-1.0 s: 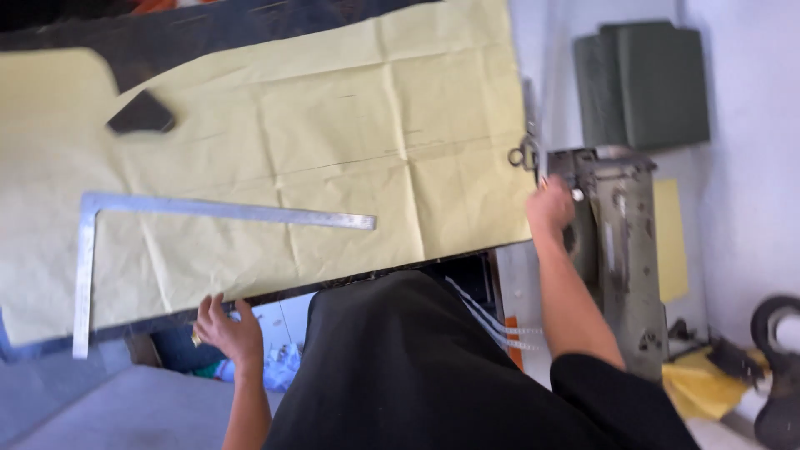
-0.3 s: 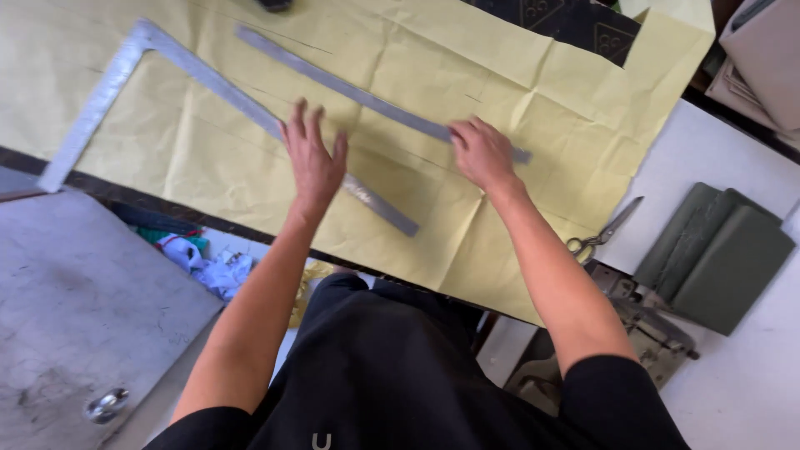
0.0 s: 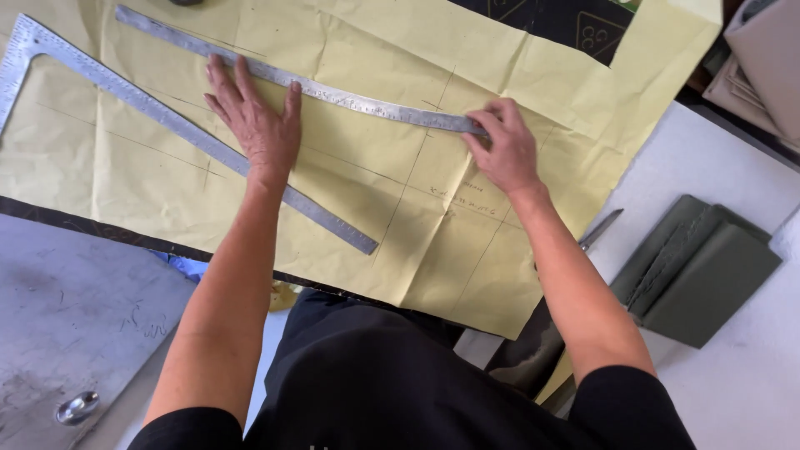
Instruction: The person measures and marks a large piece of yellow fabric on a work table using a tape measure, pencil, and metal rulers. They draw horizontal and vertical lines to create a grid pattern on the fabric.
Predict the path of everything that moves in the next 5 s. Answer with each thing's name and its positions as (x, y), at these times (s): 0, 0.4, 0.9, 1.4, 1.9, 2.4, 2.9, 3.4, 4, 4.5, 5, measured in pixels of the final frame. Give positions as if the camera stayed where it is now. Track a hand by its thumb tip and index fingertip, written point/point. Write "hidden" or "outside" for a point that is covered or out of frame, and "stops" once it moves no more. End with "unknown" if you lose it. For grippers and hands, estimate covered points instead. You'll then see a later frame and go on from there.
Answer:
curved metal ruler: (300, 86) (320, 84) (310, 72) (313, 82) (314, 87) (302, 87) (306, 88) (396, 220) (395, 211) (395, 205) (402, 206)
orange pencil: hidden hidden hidden hidden (341, 45) (343, 72) hidden hidden (421, 281) hidden hidden
left hand: (297, 80)/(237, 55) (304, 79)/(231, 49) (317, 79)/(233, 45) (315, 82)/(231, 51) (319, 86)/(234, 54) (321, 89)/(233, 58) (323, 91)/(252, 59) (401, 179)/(400, 129) (413, 177)/(428, 121) (412, 175)/(427, 118) (348, 235)/(357, 209)
right hand: (462, 134)/(469, 116) (484, 120)/(484, 102) (486, 119)/(487, 101) (484, 119)/(486, 102) (333, 44)/(325, 42) (334, 74)/(346, 83) (464, 149)/(473, 129) (404, 340)/(418, 333) (439, 274)/(420, 296) (436, 149)/(432, 180) (367, 325)/(388, 319)

